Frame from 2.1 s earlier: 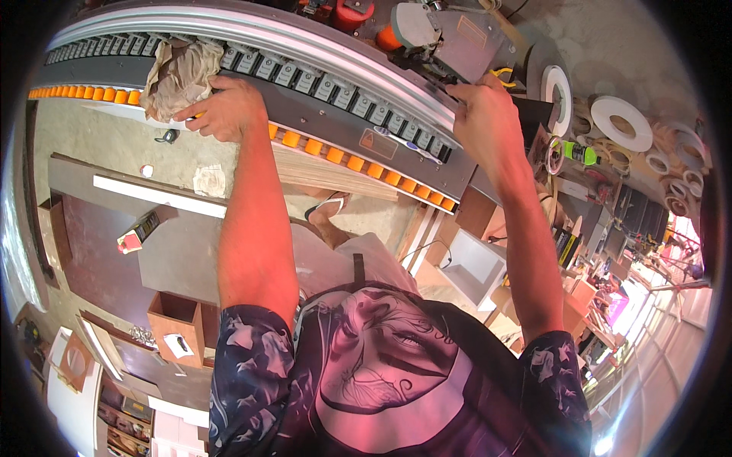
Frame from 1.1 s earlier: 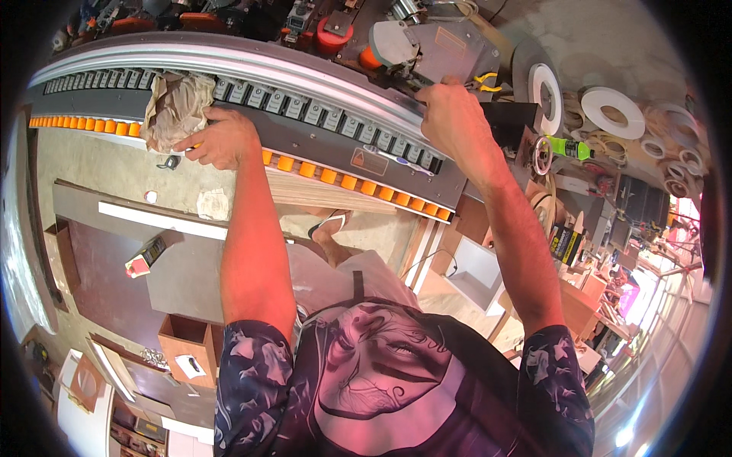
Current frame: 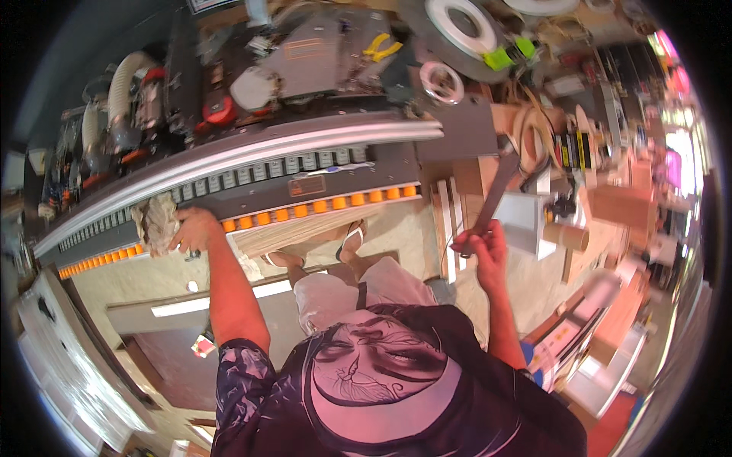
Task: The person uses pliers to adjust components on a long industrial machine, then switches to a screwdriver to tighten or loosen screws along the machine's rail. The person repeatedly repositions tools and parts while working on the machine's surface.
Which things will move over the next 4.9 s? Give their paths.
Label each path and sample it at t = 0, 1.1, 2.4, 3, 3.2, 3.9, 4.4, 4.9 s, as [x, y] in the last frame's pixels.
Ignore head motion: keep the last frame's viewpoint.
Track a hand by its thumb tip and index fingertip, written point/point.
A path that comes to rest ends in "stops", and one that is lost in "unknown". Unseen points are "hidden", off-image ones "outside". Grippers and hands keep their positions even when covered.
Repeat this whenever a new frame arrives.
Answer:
thin flat metal ruler-like strip: [494, 197] [403, 204] [338, 100] [368, 195] [369, 212] [379, 109] [325, 107] [337, 103]
left hand: [175, 212]/[170, 253] [192, 223]/[180, 229] [197, 219]/[189, 252] [254, 207]/[229, 208] [322, 212]/[322, 205] [228, 282]/[237, 289] [200, 259]/[191, 281] [198, 205]/[185, 247]
right hand: [472, 235]/[474, 229] [394, 236]/[403, 218] [386, 106]/[367, 95] [417, 200]/[410, 194] [418, 215]/[412, 209] [441, 136]/[423, 113] [363, 120]/[357, 114] [376, 112]/[361, 106]

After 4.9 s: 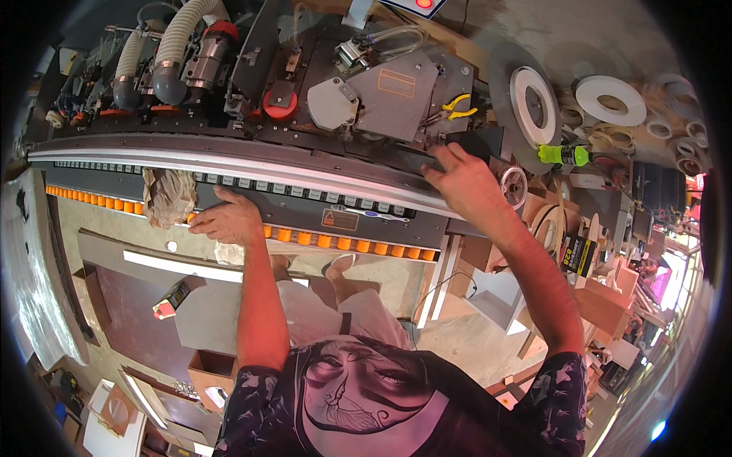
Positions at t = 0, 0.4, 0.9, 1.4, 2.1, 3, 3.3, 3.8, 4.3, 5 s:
thin flat metal ruler-like strip: [408, 155] [408, 153] [407, 153] [392, 152] [364, 152] [320, 155] [322, 157] hidden hidden [309, 138]
left hand: [219, 186]/[190, 223] [220, 186]/[190, 224] [220, 186]/[190, 223] [219, 186]/[189, 224] [224, 185]/[192, 223] [231, 185]/[198, 223] [232, 186]/[199, 223] [232, 186]/[197, 221] [242, 191]/[202, 225] [256, 200]/[218, 235]
right hand: [442, 182]/[430, 169] [444, 163]/[436, 158] [442, 163]/[434, 158] [423, 167]/[415, 162] [396, 172]/[391, 157] [329, 175]/[341, 173] [330, 172]/[342, 173] [321, 167]/[334, 166] [319, 157]/[331, 155] [316, 147]/[329, 144]

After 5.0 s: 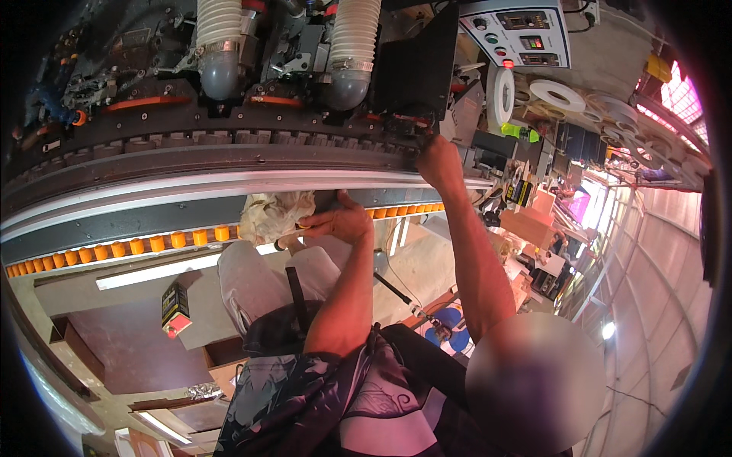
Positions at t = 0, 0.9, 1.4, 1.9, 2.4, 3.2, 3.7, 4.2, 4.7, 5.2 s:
thin flat metal ruler-like strip: [409, 139] [419, 155] [428, 162] hidden hidden hidden [400, 134] [416, 145] hidden hidden
right hand: [425, 152]/[427, 147] [446, 174]/[436, 160] [455, 181]/[445, 165] [441, 176]/[434, 160] [429, 168]/[425, 157] [416, 161]/[418, 153] [422, 149]/[425, 144] [445, 159]/[438, 150] [435, 171]/[435, 166] [431, 162]/[427, 154]

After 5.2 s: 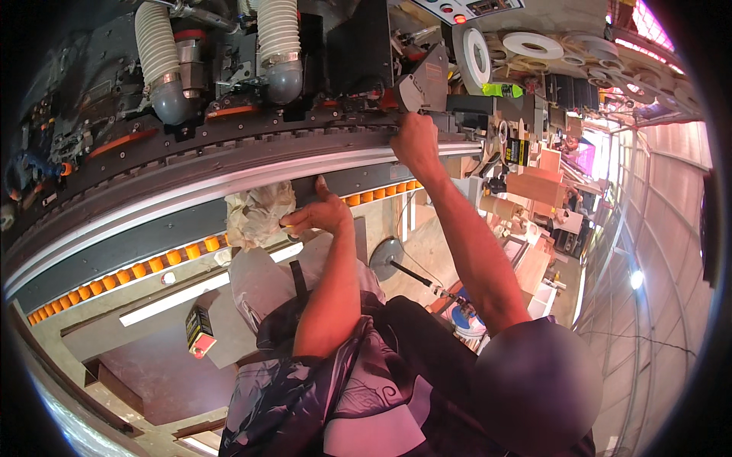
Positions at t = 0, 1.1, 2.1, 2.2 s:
left hand: [319, 179]/[280, 227] [403, 132]/[384, 130] [363, 116]/[339, 106] [362, 116]/[339, 107]
right hand: [403, 133]/[398, 126] [382, 146]/[392, 127] [351, 126]/[360, 124] [347, 126]/[357, 124]

